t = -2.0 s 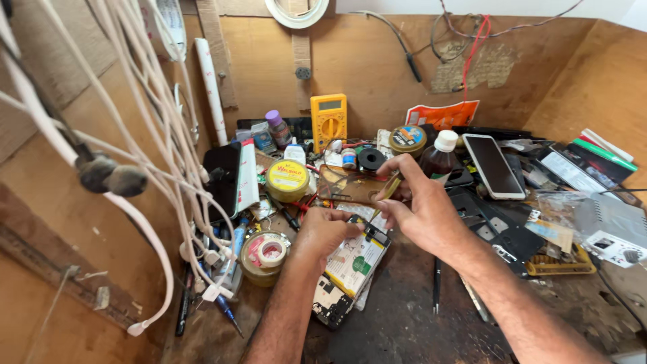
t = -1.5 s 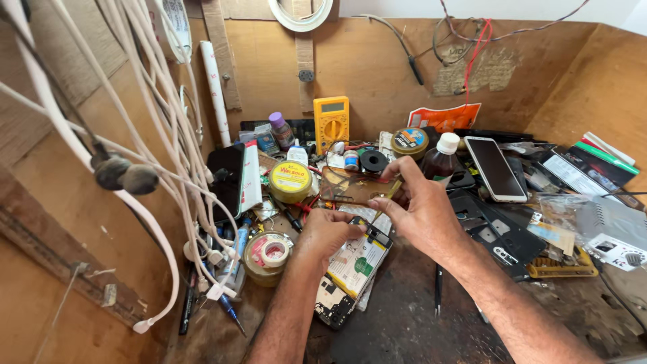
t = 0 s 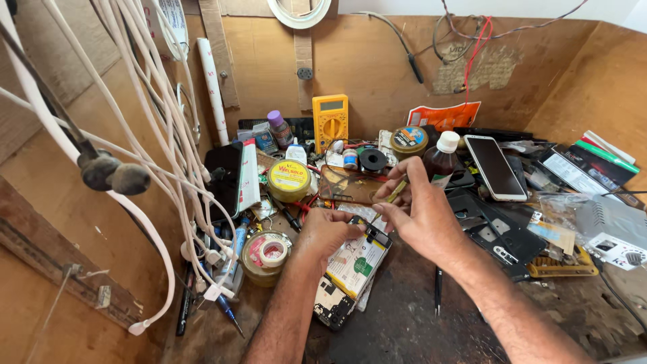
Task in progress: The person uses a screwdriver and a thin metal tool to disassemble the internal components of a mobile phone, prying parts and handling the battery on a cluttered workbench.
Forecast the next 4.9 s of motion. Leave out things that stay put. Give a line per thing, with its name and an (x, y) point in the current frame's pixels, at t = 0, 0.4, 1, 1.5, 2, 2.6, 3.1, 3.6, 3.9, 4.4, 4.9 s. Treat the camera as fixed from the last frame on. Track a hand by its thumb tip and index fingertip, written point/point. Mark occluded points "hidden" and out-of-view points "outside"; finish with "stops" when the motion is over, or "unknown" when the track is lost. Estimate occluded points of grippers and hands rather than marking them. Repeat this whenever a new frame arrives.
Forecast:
yellow precision screwdriver: (394, 193) (394, 193) (392, 192) (399, 193) (445, 184) (433, 214) (427, 218) (431, 218) (420, 224) stops
right hand: (375, 203)/(390, 179) (373, 202)/(391, 181) (374, 203)/(393, 182) (382, 198)/(400, 181) (437, 186)/(440, 189) (417, 227)/(428, 213) (416, 226)/(426, 221) (413, 228)/(418, 223) (400, 239)/(414, 233) (398, 240)/(411, 236) (403, 237)/(418, 230)

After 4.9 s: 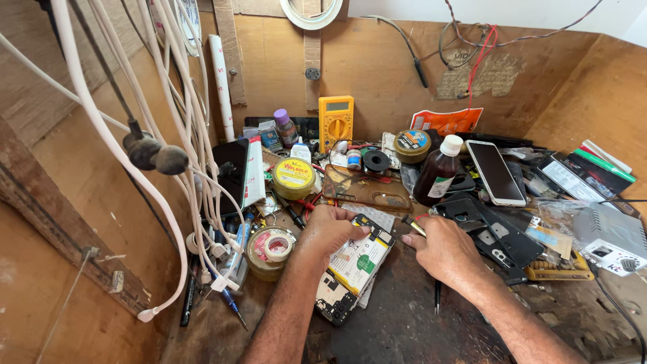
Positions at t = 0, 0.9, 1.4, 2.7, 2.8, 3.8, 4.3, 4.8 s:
yellow precision screwdriver: (418, 229) (423, 227) (416, 211) (383, 206) (383, 206) (384, 206) (383, 206) (413, 201)
right hand: (405, 239)/(419, 233) (404, 241)/(417, 237) (403, 217)/(406, 222) (370, 212)/(365, 212) (370, 213)/(365, 212) (370, 213)/(370, 215) (368, 212)/(365, 211) (400, 181)/(390, 190)

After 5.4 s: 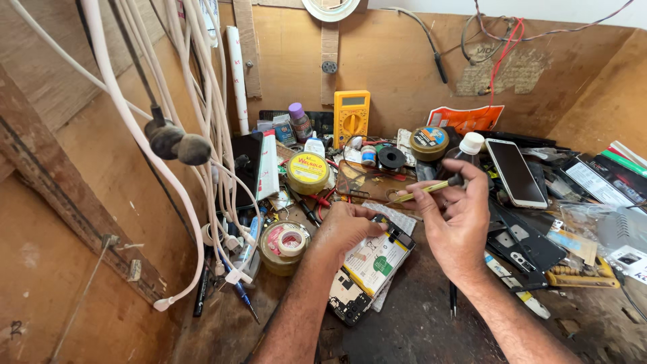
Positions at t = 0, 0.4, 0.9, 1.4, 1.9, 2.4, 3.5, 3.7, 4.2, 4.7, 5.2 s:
yellow precision screwdriver: (425, 190) (426, 194) (420, 198) (417, 199) (417, 200) (411, 199) (402, 187) stops
left hand: (387, 228)/(385, 221) (378, 215)/(383, 220) (380, 221)/(383, 219) stops
right hand: (419, 192)/(443, 167) (422, 193)/(445, 166) (417, 200)/(436, 171) (415, 201)/(433, 174) (414, 202)/(431, 174) (404, 199)/(415, 176) (392, 191)/(400, 171) (389, 190)/(400, 170) (391, 191)/(400, 166) (384, 191)/(398, 166) (390, 193)/(396, 166)

